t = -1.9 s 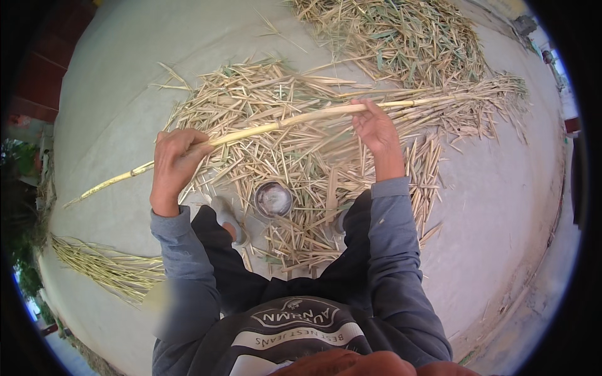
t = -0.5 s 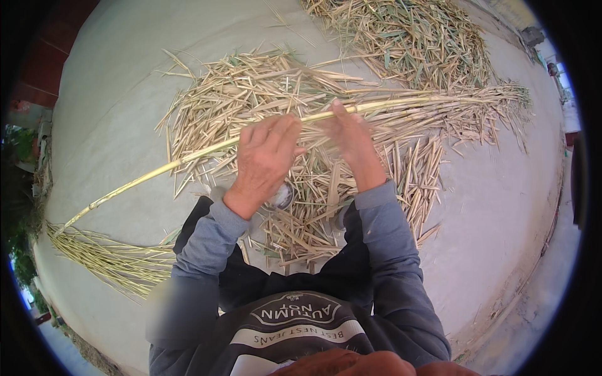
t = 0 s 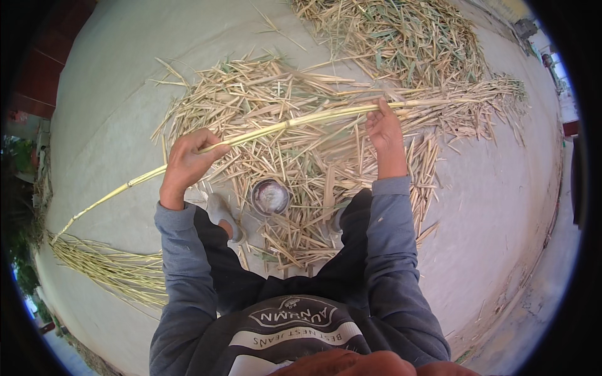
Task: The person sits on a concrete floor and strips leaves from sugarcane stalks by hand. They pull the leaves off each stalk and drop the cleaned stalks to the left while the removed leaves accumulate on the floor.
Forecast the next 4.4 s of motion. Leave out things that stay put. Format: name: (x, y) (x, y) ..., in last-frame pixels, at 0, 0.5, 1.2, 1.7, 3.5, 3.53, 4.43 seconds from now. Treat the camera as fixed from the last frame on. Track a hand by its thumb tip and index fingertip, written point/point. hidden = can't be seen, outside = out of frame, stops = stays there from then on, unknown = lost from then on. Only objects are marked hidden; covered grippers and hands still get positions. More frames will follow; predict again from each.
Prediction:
long yellow-green cane stalk: (285, 124) (265, 131) (274, 132) (274, 123) (290, 131) (290, 132) (279, 124)
left hand: (231, 147)/(223, 145) (251, 142)/(245, 136) (271, 142)/(262, 132) (214, 148)/(205, 156) (274, 145)/(270, 139) (273, 144)/(270, 139) (246, 144)/(240, 138)
right hand: (379, 96)/(373, 101) (329, 105)/(322, 105) (309, 114)/(301, 121) (359, 97)/(352, 95) (361, 97)/(354, 104) (361, 98)/(354, 105) (353, 93)/(347, 100)

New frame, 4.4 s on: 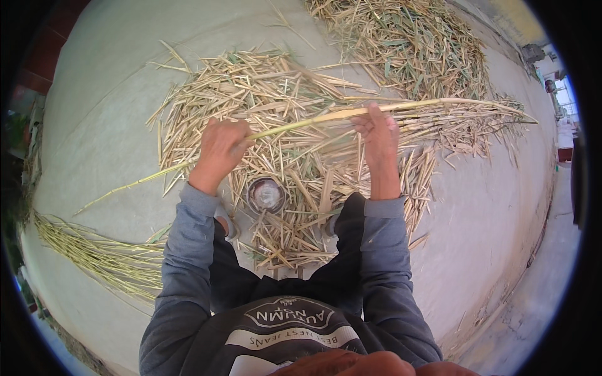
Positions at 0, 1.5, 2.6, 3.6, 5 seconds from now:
long yellow-green cane stalk: (292, 126) (286, 147) (281, 131) (272, 139) (283, 133)
left hand: (254, 142)/(248, 135) (261, 136)/(260, 136) (261, 149)/(256, 133) (255, 130)/(253, 130) (244, 149)/(238, 144)
right hand: (370, 104)/(362, 109) (343, 131)/(338, 129) (357, 107)/(350, 112) (333, 109)/(333, 125) (347, 108)/(341, 113)

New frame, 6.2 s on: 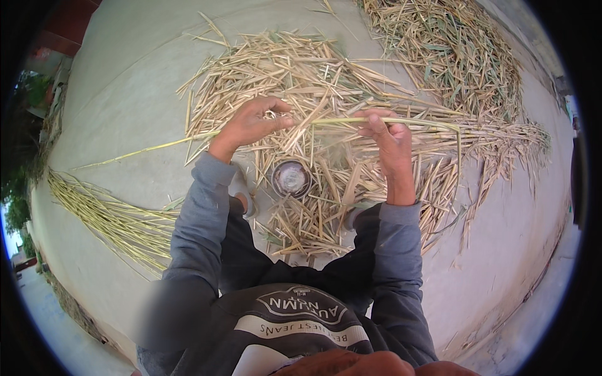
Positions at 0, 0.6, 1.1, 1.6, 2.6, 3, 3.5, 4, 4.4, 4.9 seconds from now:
long yellow-green cane stalk: (296, 123) (290, 127) (297, 122) (291, 128) (320, 124) (318, 134) (310, 136) (311, 142) (311, 128) (325, 128)
left hand: (290, 119)/(287, 113) (292, 119)/(289, 119) (290, 118)/(285, 109) (294, 123)/(296, 121) (304, 136)/(301, 130) (330, 138)/(328, 130) (279, 97)/(279, 96) (335, 130)/(333, 126) (293, 135)/(289, 129) (312, 121)/(310, 123)
right hand: (373, 116)/(365, 112) (376, 135)/(373, 127) (379, 115)/(372, 111) (367, 133)/(362, 124) (401, 118)/(395, 113) (383, 111)/(379, 113) (378, 111)/(375, 114) (356, 115)/(353, 119) (392, 111)/(385, 116) (378, 115)/(369, 116)

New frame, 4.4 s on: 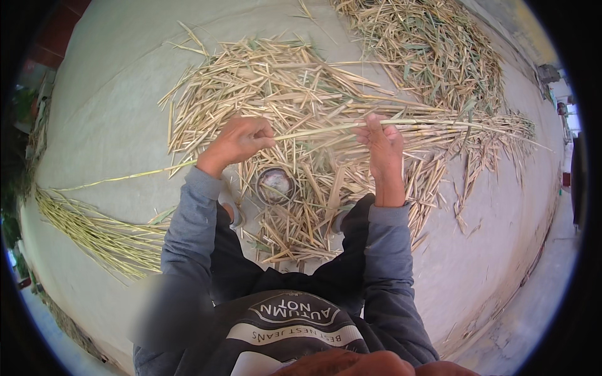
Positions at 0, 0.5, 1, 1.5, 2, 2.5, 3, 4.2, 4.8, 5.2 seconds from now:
long yellow-green cane stalk: (292, 135) (306, 134) (270, 143) (292, 123) (322, 126) (283, 123) (281, 120) (240, 140) (206, 145) (256, 127)
left hand: (274, 143)/(270, 138) (293, 128)/(290, 130) (270, 108)/(262, 97) (285, 131)/(279, 122) (310, 124)/(305, 120) (280, 116)/(271, 104) (272, 126)/(260, 123) (317, 132)/(310, 129) (262, 89)/(251, 87) (291, 126)/(284, 124)
right hand: (371, 113)/(365, 118) (357, 118)/(349, 120) (361, 118)/(354, 119) (372, 112)/(365, 115) (362, 112)/(350, 122) (368, 112)/(360, 120) (395, 116)/(389, 120) (370, 122)/(362, 128) (381, 115)/(374, 123) (381, 117)/(371, 123)

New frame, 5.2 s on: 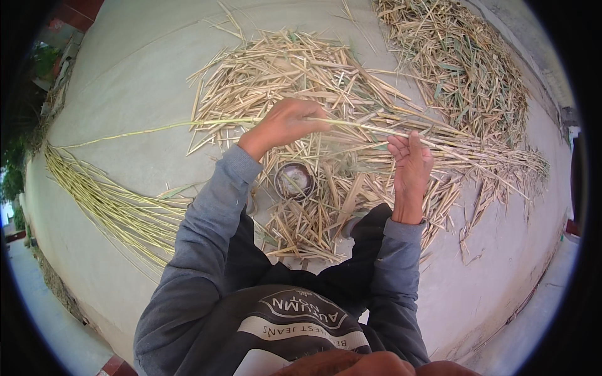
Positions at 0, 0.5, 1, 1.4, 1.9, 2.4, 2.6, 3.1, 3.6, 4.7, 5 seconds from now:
long yellow-green cane stalk: (292, 120) (260, 122) (292, 131) (311, 134) (311, 140) (310, 132) (301, 114) (309, 126) (306, 121) (302, 124) (297, 124)
left hand: (328, 126)/(321, 123) (339, 130)/(323, 124) (332, 135)/(326, 131) (343, 139)/(340, 136) (313, 101)/(311, 103) (340, 136)/(337, 126) (326, 122)/(321, 117) (345, 134)/(343, 128) (324, 99)/(317, 86) (310, 94)/(302, 86) (330, 135)/(323, 127)
right hand: (415, 133)/(404, 137) (409, 130)/(400, 130) (401, 129)/(392, 127) (395, 133)/(386, 129) (393, 151)/(386, 148) (390, 129)/(380, 126) (407, 127)/(399, 126) (385, 128)/(374, 131) (388, 127)/(378, 132) (396, 128)/(387, 137) (399, 126)/(388, 134)

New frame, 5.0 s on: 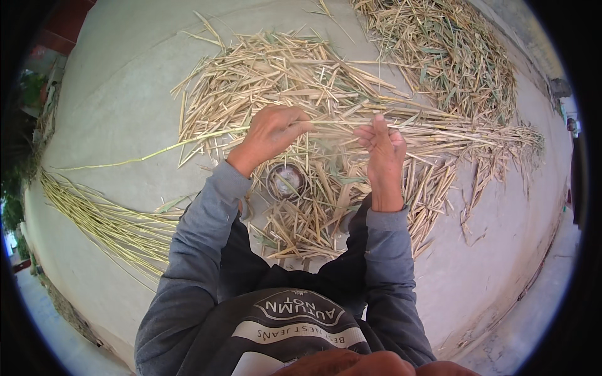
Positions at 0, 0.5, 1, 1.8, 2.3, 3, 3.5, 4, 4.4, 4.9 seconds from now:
long yellow-green cane stalk: (277, 125) (278, 122) (276, 127) (271, 134) (260, 151) (171, 158) (134, 179) hidden hidden hidden
dry cane tip piece: hidden hidden hidden hidden hidden (386, 96) (376, 86) (324, 84) hidden hidden
left hand: (311, 132)/(304, 125) (304, 123)/(301, 115) (316, 132)/(311, 128) (316, 131)/(312, 128) (322, 149)/(311, 141) (294, 139)/(288, 136) (200, 163)/(198, 161) (182, 240)/(181, 238) (209, 247)/(207, 240) (205, 258)/(202, 253)
right hand: (381, 115)/(371, 125) (378, 117)/(367, 120) (378, 118)/(369, 117) (395, 117)/(387, 115) (359, 131)/(360, 132) (346, 131)/(347, 133) (342, 137)/(343, 138) (321, 132)/(333, 131) (338, 119)/(344, 117) (363, 164)/(367, 165)

